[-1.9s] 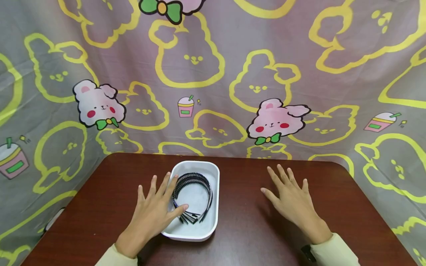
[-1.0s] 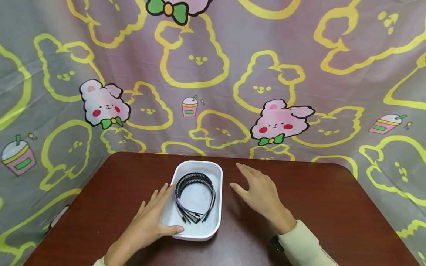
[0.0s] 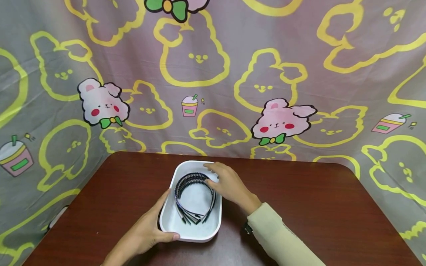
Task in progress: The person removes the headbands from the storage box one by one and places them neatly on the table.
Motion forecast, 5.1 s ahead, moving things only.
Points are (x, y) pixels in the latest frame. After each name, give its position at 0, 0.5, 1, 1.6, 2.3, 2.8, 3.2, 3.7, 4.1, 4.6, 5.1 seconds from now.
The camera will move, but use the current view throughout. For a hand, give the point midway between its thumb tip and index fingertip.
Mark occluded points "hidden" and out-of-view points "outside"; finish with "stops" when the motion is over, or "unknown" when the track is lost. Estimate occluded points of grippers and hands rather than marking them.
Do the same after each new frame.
black toothed headband with purple detail: (195, 174) (195, 174) (195, 174) (194, 174) (195, 174) (195, 172) (197, 167) (203, 161) (212, 157) (223, 152) (232, 151)
right hand: (203, 174) (197, 173) (199, 174) (198, 175) (199, 175) (200, 173) (204, 169) (212, 164) (219, 159) (232, 155) (242, 154)

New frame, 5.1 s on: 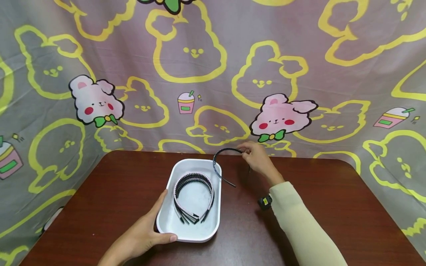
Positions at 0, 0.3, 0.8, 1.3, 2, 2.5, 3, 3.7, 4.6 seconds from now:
black toothed headband with purple detail: (230, 149) (235, 148) (239, 149) (240, 152) stops
right hand: (240, 152) (246, 151) (250, 153) (250, 156) (250, 158) stops

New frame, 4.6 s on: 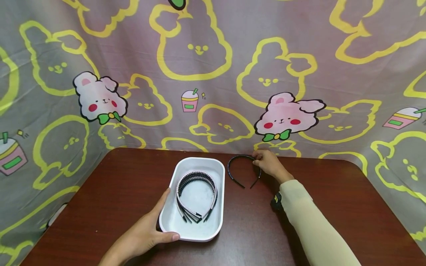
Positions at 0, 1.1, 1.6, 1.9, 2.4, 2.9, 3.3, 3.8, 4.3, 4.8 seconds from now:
right hand: (253, 159) (256, 161) (252, 162) (248, 162) (237, 166) (228, 167) (220, 168) (210, 170) (204, 170) (201, 170)

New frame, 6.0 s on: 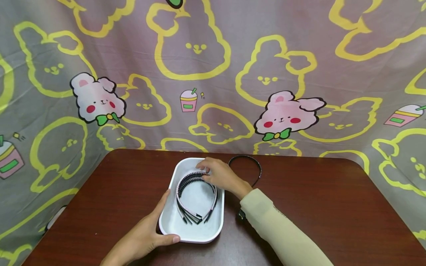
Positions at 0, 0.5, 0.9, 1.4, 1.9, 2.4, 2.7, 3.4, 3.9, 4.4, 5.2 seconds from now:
pale pink toothed headband: (196, 172) (196, 172) (196, 172) (197, 171) (197, 171) (198, 169) (200, 165) (210, 156) (224, 151) (240, 150) (260, 150)
right hand: (198, 174) (199, 175) (199, 174) (200, 172) (200, 172) (201, 170) (204, 166) (215, 156) (231, 152) (247, 151) (268, 152)

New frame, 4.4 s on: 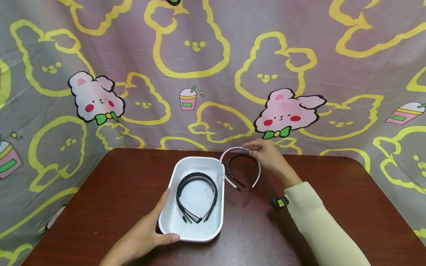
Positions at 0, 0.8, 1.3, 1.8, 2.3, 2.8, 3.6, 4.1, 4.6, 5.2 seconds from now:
pale pink toothed headband: (240, 149) (258, 147) (267, 149) (273, 151) (273, 152) (277, 153) (277, 153) (276, 153) (276, 152) (270, 155)
right hand: (247, 150) (268, 150) (279, 152) (283, 153) (285, 155) (287, 157) stops

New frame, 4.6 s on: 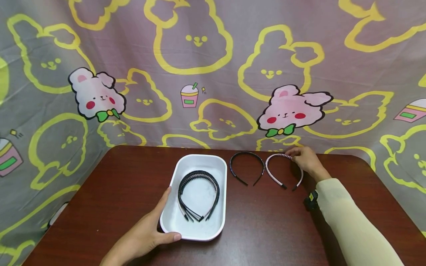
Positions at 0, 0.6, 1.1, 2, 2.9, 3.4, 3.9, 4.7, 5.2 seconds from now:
right hand: (290, 157) (291, 157) (293, 157) (283, 160) (265, 164) (246, 168) (233, 171) (212, 172) (208, 173)

